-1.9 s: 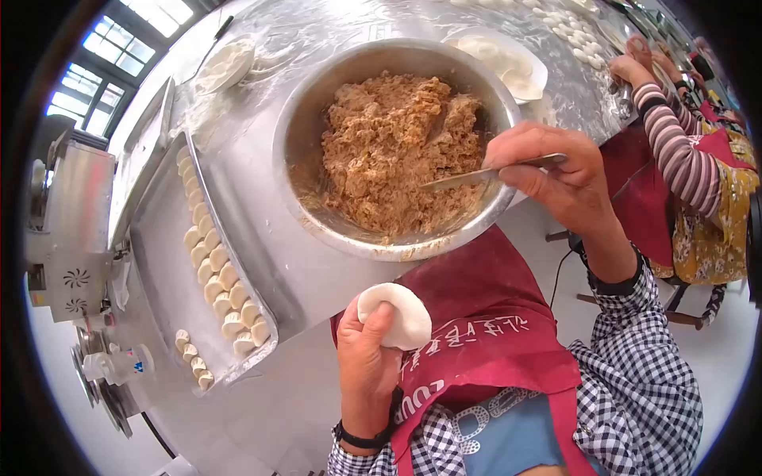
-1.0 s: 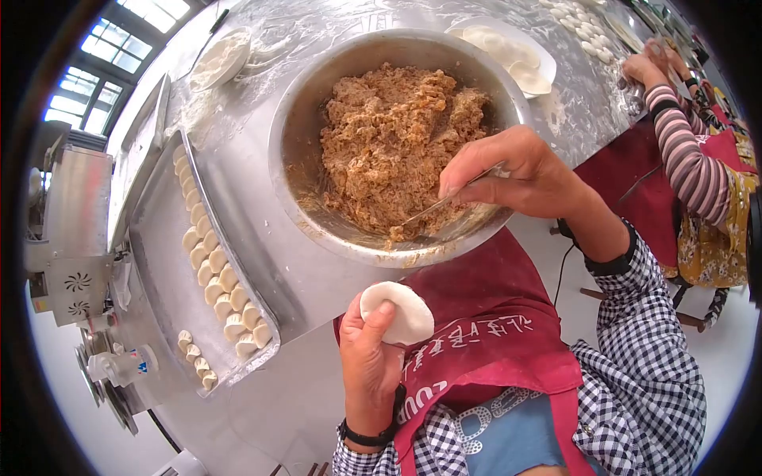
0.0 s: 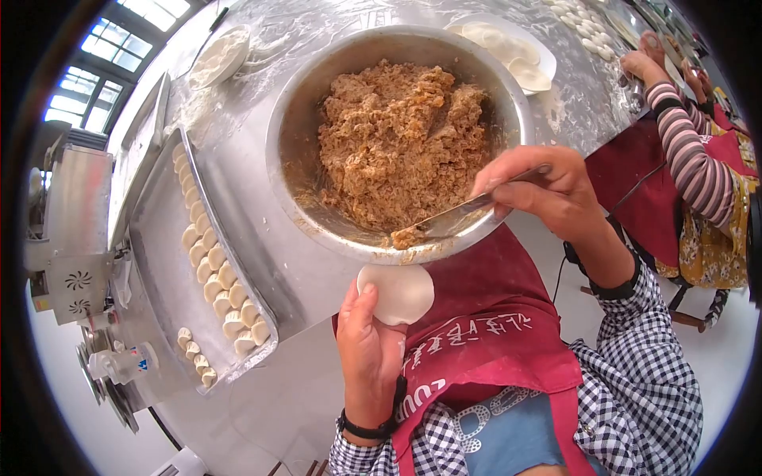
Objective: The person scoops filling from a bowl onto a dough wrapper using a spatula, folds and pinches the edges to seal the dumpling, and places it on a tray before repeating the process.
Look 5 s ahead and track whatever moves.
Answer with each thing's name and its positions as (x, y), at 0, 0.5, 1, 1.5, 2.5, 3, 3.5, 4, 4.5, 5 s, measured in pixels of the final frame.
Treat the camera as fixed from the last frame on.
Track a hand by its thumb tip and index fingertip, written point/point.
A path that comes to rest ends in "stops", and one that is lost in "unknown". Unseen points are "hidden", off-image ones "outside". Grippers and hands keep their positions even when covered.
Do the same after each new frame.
flat metal spatula: (479, 202) (451, 290) (505, 219) (491, 216) (475, 225) (445, 296) (451, 299) (490, 215) (475, 255) (440, 314)
round white dumpling wrapper: (396, 293) (395, 295) (389, 291) (393, 286) (398, 286) (384, 288) (377, 284) (381, 290) (386, 289) (376, 287)
left hand: (370, 285)/(377, 261) (356, 286)/(382, 257) (350, 283)/(373, 256) (354, 277)/(376, 252) (356, 275)/(378, 248) (348, 283)/(372, 255) (339, 284)/(361, 257) (345, 285)/(364, 262) (347, 282)/(368, 258) (337, 288)/(361, 262)
right hand: (500, 191)/(492, 183) (495, 311)/(493, 299) (530, 234)/(525, 225) (508, 218)/(504, 208) (523, 215)/(509, 211) (487, 314)/(483, 303) (494, 316)/(491, 306) (523, 216)/(519, 203) (526, 254)/(522, 234) (480, 335)/(476, 330)

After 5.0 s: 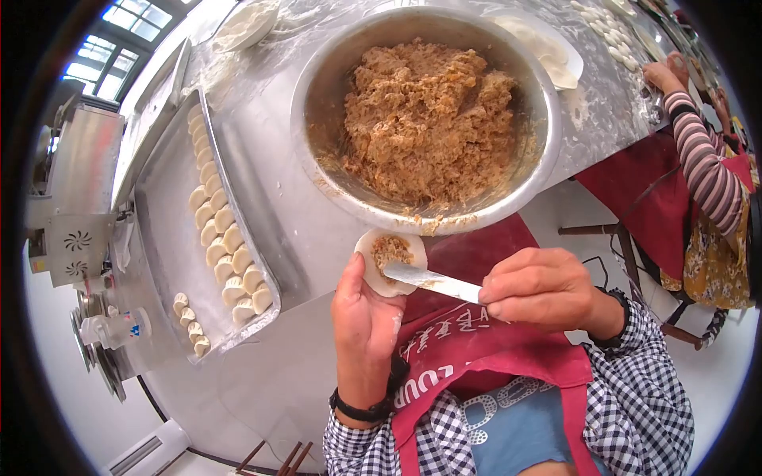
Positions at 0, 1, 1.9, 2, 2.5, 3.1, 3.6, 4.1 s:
flat metal spatula: (460, 289) (511, 182) (514, 190) stops
round white dumpling wrapper: (391, 259) (402, 285) (413, 306) (410, 305) (406, 291) (400, 297) (404, 292) (407, 294)
left hand: (351, 257)/(377, 233) (366, 274)/(386, 247) (458, 330)/(421, 261) (442, 315)/(416, 265) (424, 301)/(405, 265) (424, 296)/(400, 263) (423, 296)/(388, 247) (431, 296)/(397, 250)
right hand: (498, 315)/(496, 307) (523, 234)/(526, 210) (425, 311)/(433, 286) (426, 313)/(431, 292) (441, 289)/(445, 262) (426, 297)/(432, 280) (423, 295)/(423, 259) (425, 287)/(436, 272)

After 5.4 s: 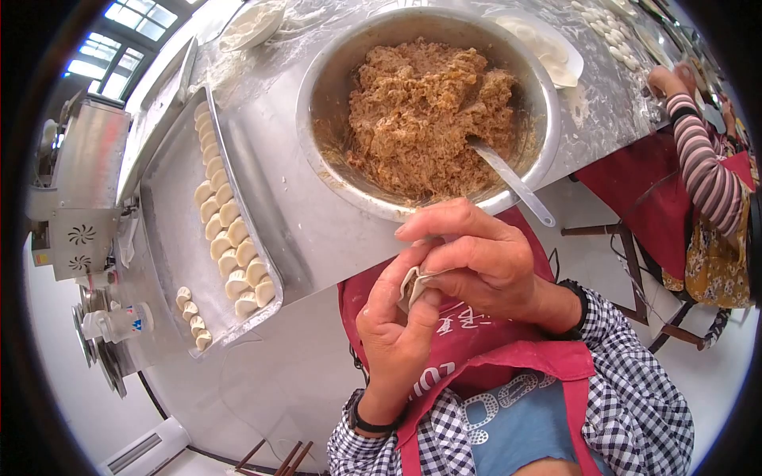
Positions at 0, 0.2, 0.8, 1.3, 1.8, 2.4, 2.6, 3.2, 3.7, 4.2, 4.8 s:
round white dumpling wrapper: (416, 286) (422, 284) (415, 279) (419, 283) (414, 277) (418, 280) (415, 272) (429, 276) (426, 270) (421, 279) (429, 271)
right hand: (422, 280)/(427, 263) (423, 276)/(429, 262) (423, 286)/(431, 269) (429, 285)/(435, 268) (425, 281)/(433, 269) (430, 279)/(435, 268) (428, 276)/(436, 266) (428, 275)/(428, 261) (432, 270)/(434, 257) (429, 273)/(437, 266) (438, 266)/(443, 260)

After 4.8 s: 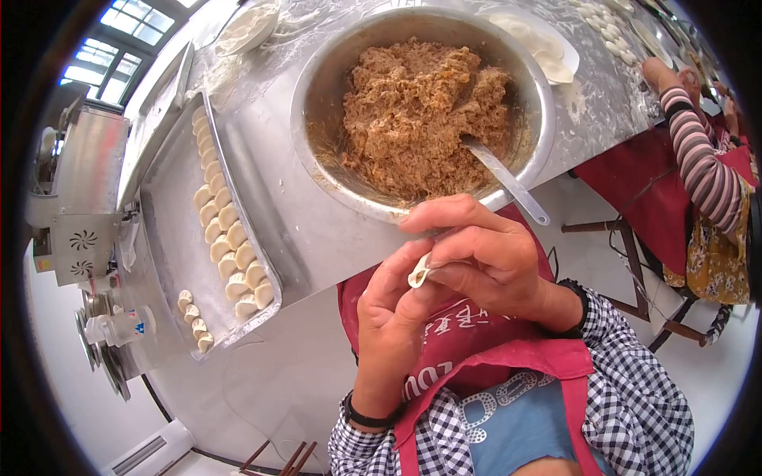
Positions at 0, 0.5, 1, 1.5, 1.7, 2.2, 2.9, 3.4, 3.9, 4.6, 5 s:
round white dumpling wrapper: (423, 271) (422, 277) (433, 286) (435, 282) (432, 280) (428, 280) (430, 288) (440, 285) (436, 289) (430, 290) (427, 285)
left hand: (427, 281)/(415, 238) (400, 281)/(427, 243) (410, 282)/(431, 252) (415, 285)/(431, 247) (408, 282)/(423, 245) (407, 279)/(427, 252) (388, 275)/(433, 255) (380, 275)/(432, 253) (383, 278)/(433, 256) (386, 276)/(430, 249) (385, 275)/(425, 257)
right hand: (430, 267)/(435, 261) (428, 289)/(430, 268) (428, 299)/(420, 272) (430, 285)/(436, 270) (426, 279)/(432, 265) (427, 283)/(434, 273) (429, 301)/(433, 280) (422, 304)/(432, 282) (423, 311)/(432, 286) (428, 301)/(424, 285) (425, 303)/(421, 278)

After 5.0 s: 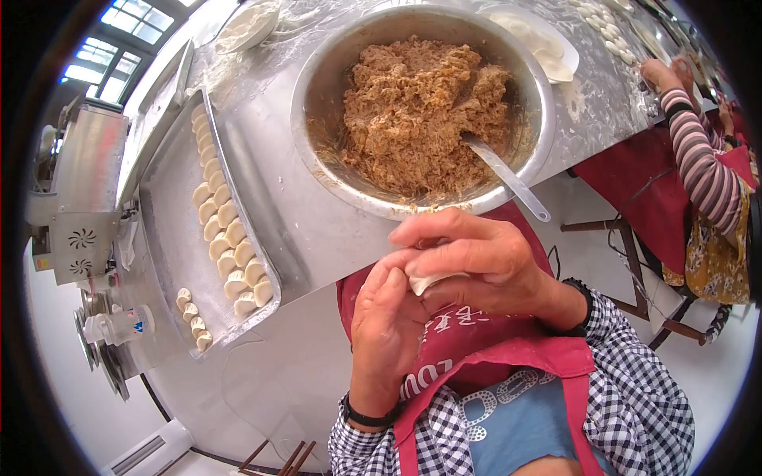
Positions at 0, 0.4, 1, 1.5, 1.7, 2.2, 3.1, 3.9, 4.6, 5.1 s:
round white dumpling wrapper: (429, 281) (422, 282) (423, 275) (421, 280) (423, 278) (418, 279) (404, 290) (401, 292) (407, 283) (414, 279)
left hand: (386, 271)/(426, 253) (397, 273)/(424, 242) (395, 272)/(422, 240) (395, 272)/(421, 241) (394, 271)/(416, 237) (382, 270)/(406, 235) (367, 269)/(399, 238) (374, 263)/(406, 234) (366, 263)/(411, 237) (358, 265)/(410, 241)
right hand: (426, 299)/(423, 274) (426, 300)/(425, 273) (426, 296)/(427, 272) (424, 301)/(424, 273) (427, 306)/(428, 277) (420, 303)/(418, 274) (412, 299)/(402, 263) (409, 297)/(399, 268) (411, 303)/(408, 277) (414, 307)/(416, 289)

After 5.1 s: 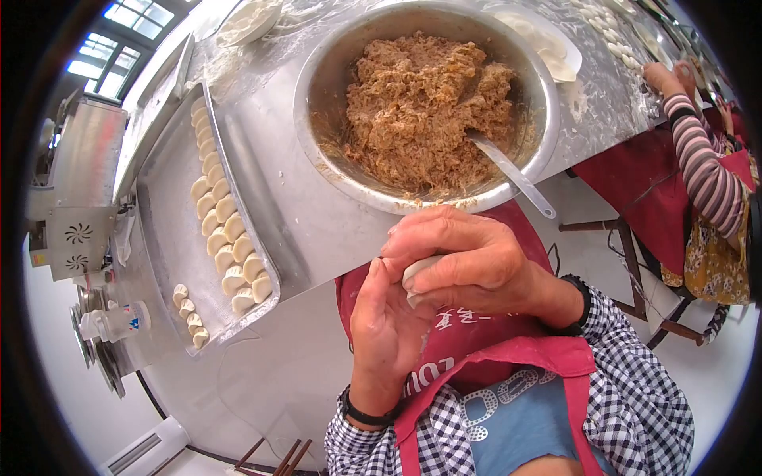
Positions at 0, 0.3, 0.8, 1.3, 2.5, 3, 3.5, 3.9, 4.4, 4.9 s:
round white dumpling wrapper: (419, 275) (421, 274) (425, 285) (427, 272) (426, 268) (427, 271) (434, 271) (432, 272) (425, 279) (427, 270)
left hand: (362, 260)/(415, 237) (364, 260)/(416, 236) (376, 261)/(428, 233) (370, 260)/(421, 233) (387, 260)/(435, 231) (385, 263)/(432, 235) (382, 271)/(431, 242) (383, 269)/(437, 239) (392, 266)/(430, 235) (401, 266)/(430, 231)
right hand: (420, 303)/(423, 284) (425, 294)/(431, 281) (421, 298)/(425, 277) (426, 290)/(429, 277) (431, 283)/(431, 268) (431, 286)/(434, 274) (434, 302)/(438, 286) (430, 294)/(443, 281) (431, 284)/(434, 272) (430, 284)/(428, 270)

